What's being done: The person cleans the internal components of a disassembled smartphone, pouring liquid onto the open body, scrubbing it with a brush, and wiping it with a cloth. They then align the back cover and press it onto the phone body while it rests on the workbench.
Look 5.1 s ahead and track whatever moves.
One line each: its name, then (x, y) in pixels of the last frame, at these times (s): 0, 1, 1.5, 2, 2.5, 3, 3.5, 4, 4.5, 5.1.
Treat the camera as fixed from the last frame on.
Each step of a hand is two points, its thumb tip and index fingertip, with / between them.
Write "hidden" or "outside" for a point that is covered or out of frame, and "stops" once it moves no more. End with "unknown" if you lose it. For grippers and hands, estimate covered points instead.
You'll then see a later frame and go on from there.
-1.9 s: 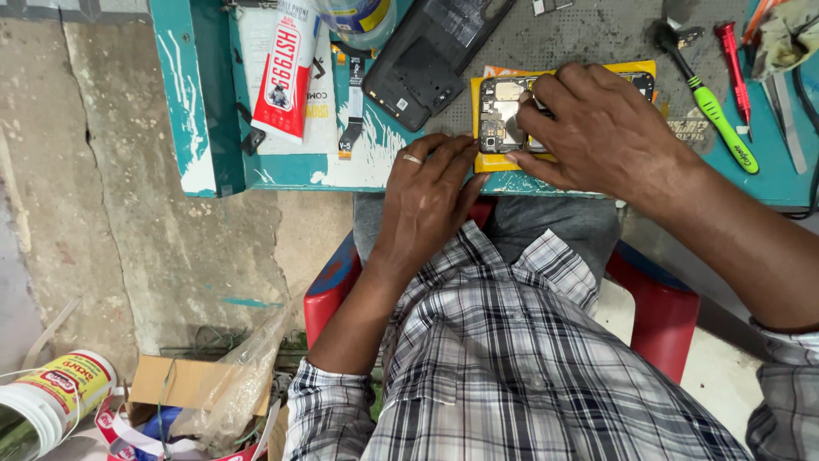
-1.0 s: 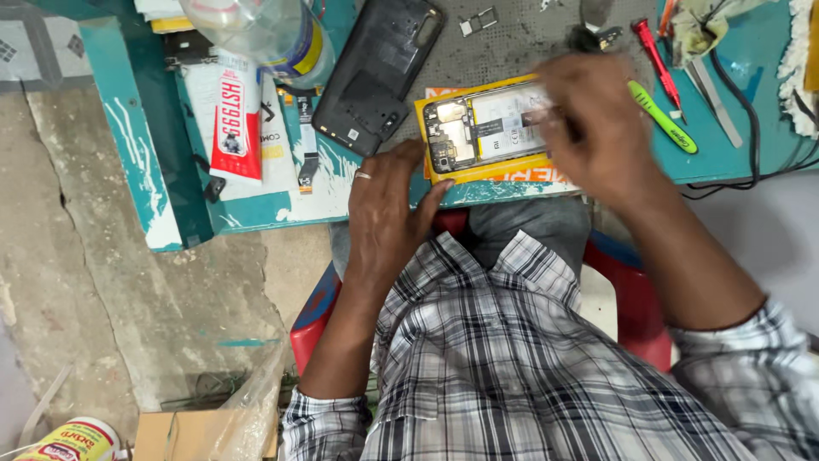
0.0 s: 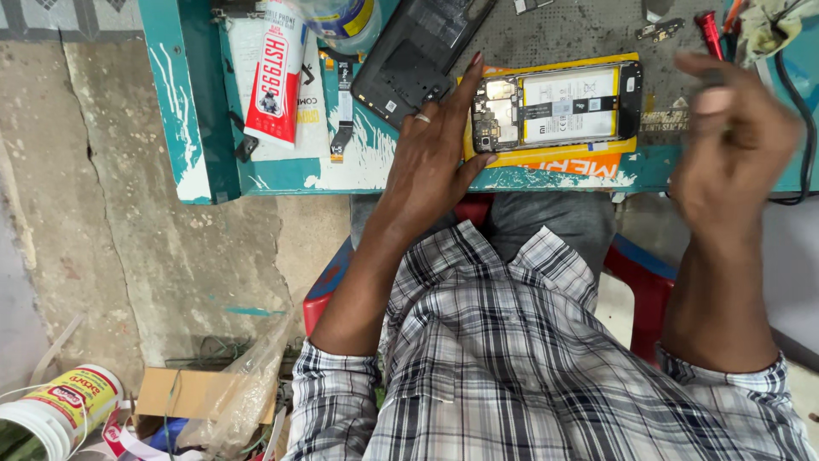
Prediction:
green and black toothbrush: (717, 85) (579, 152) (598, 138) (586, 113) (600, 79) (636, 96) (686, 150) (724, 130) (755, 109) (755, 109)
open smartphone body: (555, 106) (554, 103) (557, 110) (555, 112) (557, 113) (553, 111) (572, 107) (575, 111) (573, 101) (555, 98)
left hand: (487, 163)/(469, 64) (483, 155)/(466, 51) (484, 160)/(468, 55) (486, 162)/(462, 55) (491, 161)/(461, 44) (486, 159)/(460, 41) (497, 162)/(484, 49) (496, 163)/(501, 62) (499, 154)/(507, 56) (486, 142)/(484, 35)
right hand: (706, 84)/(696, 97) (500, 149)/(497, 134) (506, 136)/(516, 137) (491, 131)/(497, 123) (513, 99)/(517, 82) (550, 116)/(556, 102) (617, 148)/(624, 130) (695, 125)/(691, 105) (528, 154)/(533, 106) (510, 151)/(517, 106)

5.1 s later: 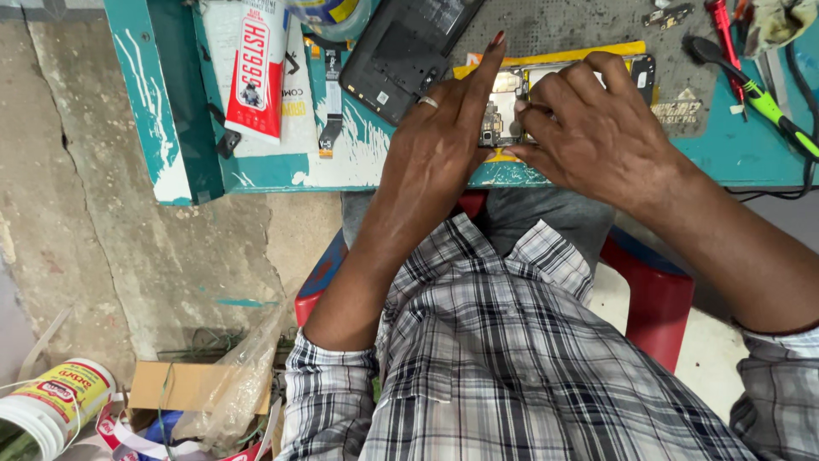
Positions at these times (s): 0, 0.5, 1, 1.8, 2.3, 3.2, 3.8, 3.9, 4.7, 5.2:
open smartphone body: (564, 102) (571, 122) (572, 121) (575, 125) (574, 127) (597, 107) (594, 117) (591, 122) (604, 118) (607, 122)
flat yellow packet: (557, 104) (557, 104) (557, 104) (557, 104) (557, 104) (570, 105) (574, 116) (574, 119) (594, 118) (594, 118)
small black motherboard cover: (409, 64) (409, 64) (409, 64) (409, 64) (409, 64) (409, 64) (409, 64) (409, 64) (433, 70) (436, 52)
left hand: (491, 147)/(494, 39) (491, 160)/(507, 62) (493, 162)/(505, 62) (495, 161)/(517, 58) (494, 168)/(516, 96) (508, 140)/(541, 71) (520, 170)/(505, 83) (515, 167)/(502, 83) (404, 112)/(435, 51) (431, 74)/(449, 29)
right hand: (515, 155)/(523, 109) (522, 169)/(536, 136) (526, 166)/(538, 129) (521, 170)/(534, 108) (535, 164)/(556, 111) (647, 161)/(687, 99) (616, 182)/(658, 49) (610, 185)/(654, 58) (611, 182)/(672, 95) (618, 197)/(653, 133)

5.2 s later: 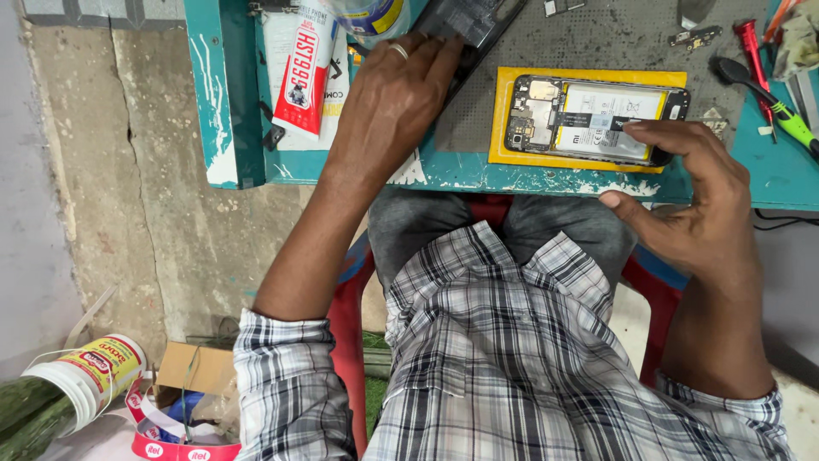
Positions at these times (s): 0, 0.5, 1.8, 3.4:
red precision screwdriver: (759, 74) (759, 74) (759, 74) (731, 52)
small black motherboard cover: (453, 61) (471, 25) (531, 115) (522, 120)
left hand: (434, 74)/(450, 34) (446, 23)/outside (504, 149)/(510, 52) (519, 140)/(526, 114)
right hand: (603, 195)/(634, 134) (601, 109)/(578, 93) (535, 154)/(547, 72) (752, 75)/(771, 56)

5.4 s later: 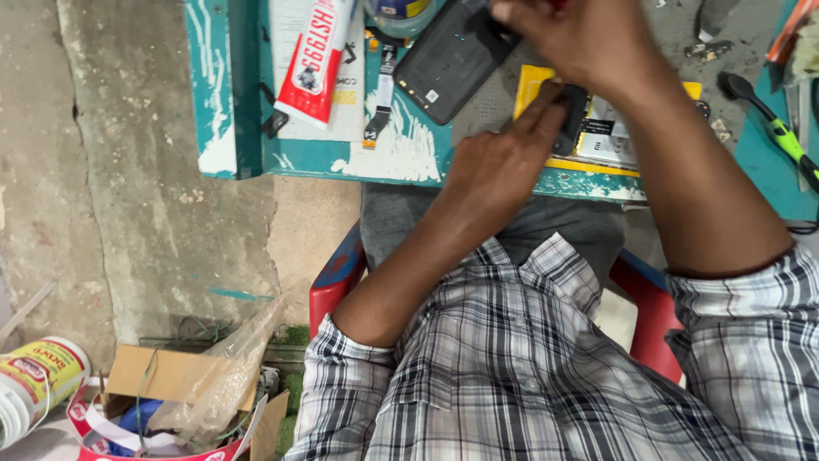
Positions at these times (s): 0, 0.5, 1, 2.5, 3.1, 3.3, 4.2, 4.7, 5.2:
red precision screwdriver: hidden (601, 134) (590, 151) (689, 133) (646, 122) (663, 131) (679, 138) (659, 132) (627, 149)
open smartphone body: (619, 128) (617, 114) (620, 115) (635, 114) (630, 116) (632, 118) (634, 131) (638, 113) (624, 121)
small black motherboard cover: (566, 119) (560, 104) (562, 105) (578, 104) (574, 104) (576, 107) (582, 117) (585, 102) (570, 112)
left hand: (534, 147)/(556, 95) (544, 142)/(554, 46) (549, 144)/(560, 48) (584, 147)/(588, 103) (579, 149)/(583, 106) (579, 154)/(587, 110) (581, 166)/(590, 123) (590, 151)/(596, 107) (570, 159)/(580, 115)

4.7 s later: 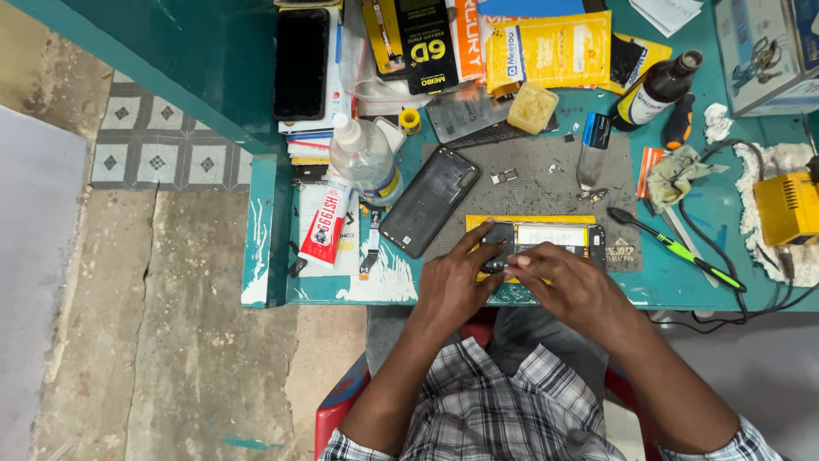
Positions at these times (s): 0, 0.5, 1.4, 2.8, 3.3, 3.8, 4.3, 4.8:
red precision screwdriver: (514, 262) (502, 272) (632, 246) (641, 250) (680, 269) (697, 261) (648, 262) (639, 260)
left hand: (505, 277)/(501, 246) (492, 285)/(490, 253) (417, 239)/(413, 232) (503, 208)/(496, 200) unknown
right hand: (515, 279)/(522, 253) (500, 284)/(514, 269) (623, 258)/(670, 234) (629, 260)/(702, 239) (668, 274)/(747, 255) (679, 260)/(742, 250) (642, 265)/(676, 258) (626, 265)/(692, 244)

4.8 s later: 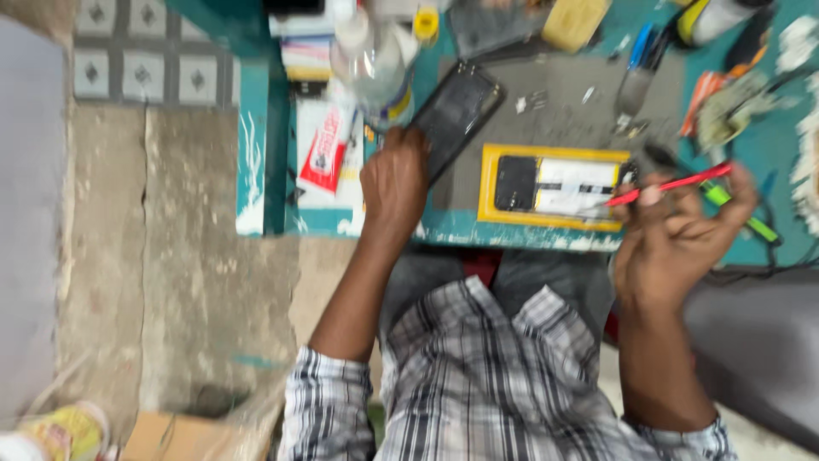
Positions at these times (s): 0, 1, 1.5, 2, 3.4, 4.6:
red precision screwdriver: (663, 187) (585, 167) (560, 179) (600, 177) (551, 154) (536, 150)
small black motherboard cover: (516, 183) (516, 183) (516, 183) (516, 183) (511, 161) (505, 159)
left hand: (423, 146)/(419, 147) (466, 190)/(448, 172) (481, 204)/(464, 184) (533, 216)/(516, 192) (505, 179)/(506, 136) (511, 198)/(489, 145)
right hand: (648, 192)/(725, 171) (564, 174)/(650, 142) (544, 182)/(625, 161) (589, 193)/(663, 135) (540, 169)/(565, 136) (529, 169)/(554, 134)

